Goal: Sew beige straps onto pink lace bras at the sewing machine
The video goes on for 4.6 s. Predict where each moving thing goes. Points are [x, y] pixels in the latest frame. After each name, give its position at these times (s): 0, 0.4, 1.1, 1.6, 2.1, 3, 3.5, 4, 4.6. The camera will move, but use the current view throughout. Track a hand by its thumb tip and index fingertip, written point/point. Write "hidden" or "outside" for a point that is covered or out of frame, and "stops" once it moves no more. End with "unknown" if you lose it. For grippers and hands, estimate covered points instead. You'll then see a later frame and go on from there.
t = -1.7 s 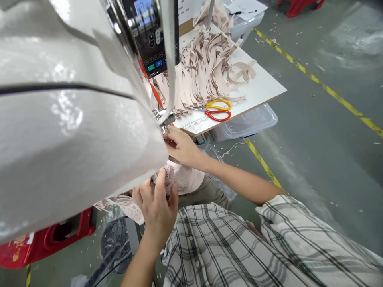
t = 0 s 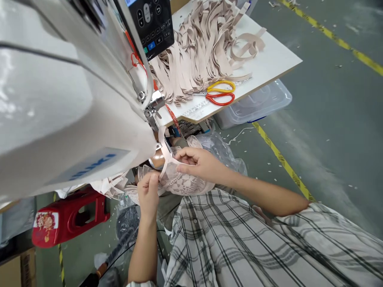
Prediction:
pink lace bra with beige straps: [178, 177] [193, 180] [189, 198] [193, 186] [200, 180] [181, 184] [182, 185] [180, 187] [168, 205]
left hand: [155, 173]/[163, 182] [169, 173]/[181, 177] [167, 183]/[173, 194] [160, 173]/[164, 173] [172, 161]/[172, 161] [164, 183]/[167, 178] [165, 184]/[168, 178] [169, 177]/[177, 178] [43, 217]/[45, 221]
right hand: [175, 169]/[175, 162] [188, 186]/[184, 185] [184, 202]/[180, 196] [198, 187]/[199, 190] [218, 176]/[216, 175] [172, 178]/[174, 179] [173, 179]/[174, 180] [174, 189]/[176, 189] [201, 189]/[203, 190]

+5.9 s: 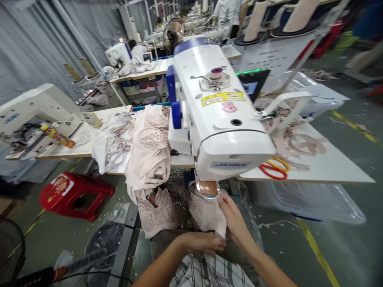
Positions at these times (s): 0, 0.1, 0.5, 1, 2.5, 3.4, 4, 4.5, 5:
pink lace bra with beige straps: [205, 211] [202, 210] [200, 208] [206, 210] [214, 206] [224, 203] [227, 203] [228, 206] [210, 191]
right hand: [219, 196]/[219, 200] [211, 202]/[211, 203] [212, 215]/[213, 209] [228, 210]/[228, 212] [224, 216]/[225, 222] [231, 215]/[227, 209] [233, 215]/[228, 216] [237, 210]/[229, 207] [223, 186]/[228, 190]

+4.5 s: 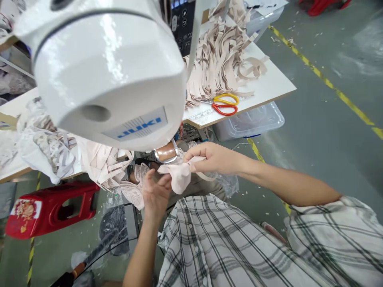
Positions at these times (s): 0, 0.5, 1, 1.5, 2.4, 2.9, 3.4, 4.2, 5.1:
pink lace bra with beige straps: [180, 171] [164, 161] [165, 158] [165, 157] [164, 161] [172, 158] [175, 156] [174, 153] [200, 165]
left hand: [147, 186]/[159, 165] [167, 177]/[165, 160] [167, 171]/[167, 154] [170, 168]/[169, 152] [172, 168]/[164, 151] [171, 163]/[162, 147] [172, 162]/[162, 146] [174, 163]/[165, 145] [191, 194]/[191, 179]
right hand: [187, 171]/[182, 171] [173, 152]/[178, 154] [172, 149]/[168, 148] [175, 147]/[171, 148] [163, 131]/[160, 118] unknown

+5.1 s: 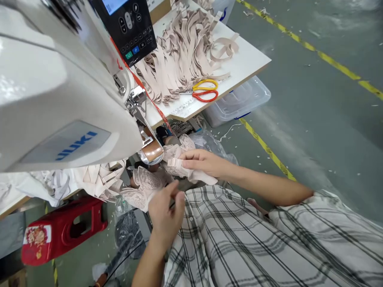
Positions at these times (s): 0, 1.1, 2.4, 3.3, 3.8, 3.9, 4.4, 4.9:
pink lace bra with beige straps: [181, 162] [164, 170] [160, 173] [155, 177] [150, 176] [150, 176] [152, 177] [154, 175]
scissors with red and yellow handles: [200, 91] [200, 91] [205, 143] [180, 181] [164, 184] [164, 183] [190, 167] [196, 91]
left hand: [179, 192]/[177, 178] [160, 177]/[167, 184] [148, 177]/[152, 182] [145, 180]/[148, 188] [144, 179]/[150, 186] [144, 179]/[149, 186] [141, 179]/[146, 184] [163, 183]/[165, 190]
right hand: [180, 163]/[180, 169] [165, 178]/[159, 170] [208, 148]/[205, 138] [190, 186]/[181, 174] [174, 184]/[167, 175] [174, 184]/[167, 174] [193, 165]/[188, 157] [171, 178]/[167, 177]

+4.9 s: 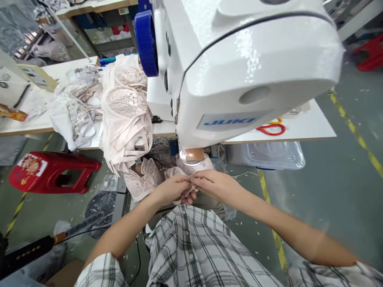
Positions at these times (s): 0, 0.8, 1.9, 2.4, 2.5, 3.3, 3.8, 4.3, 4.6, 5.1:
pink lace bra with beige straps: [187, 172] [203, 185] [193, 162] [192, 163] [192, 162] [198, 160] [199, 160] [201, 161] [201, 161] [203, 164]
right hand: [202, 184]/[196, 180] [214, 171]/[205, 174] [199, 128]/[198, 131] unknown

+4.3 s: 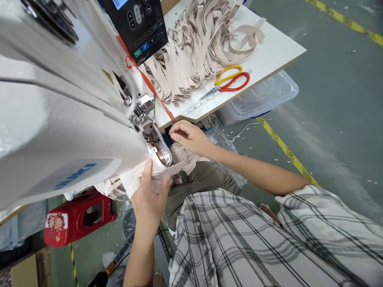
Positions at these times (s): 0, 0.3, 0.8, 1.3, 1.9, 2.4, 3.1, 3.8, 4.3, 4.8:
pink lace bra with beige straps: [166, 167] [167, 166] [167, 171] [181, 174] [183, 177] [177, 181] [175, 180] [186, 190] [204, 206] [208, 175]
left hand: [165, 177]/[149, 161] [164, 176]/[148, 162] [186, 194]/[156, 174] [205, 204]/[180, 179] [185, 201]/[185, 193] [174, 201]/[178, 210] [173, 201]/[177, 210] [175, 203]/[173, 201] [189, 218]/[183, 210] [172, 181]/[170, 174]
right hand: [172, 135]/[171, 137] [174, 137]/[173, 138] [171, 176]/[174, 164] [180, 166]/[178, 166] [192, 197]/[198, 198] [189, 202]/[192, 201] [188, 202]/[187, 200] [184, 206]/[188, 205] [206, 222]/[203, 217] unknown

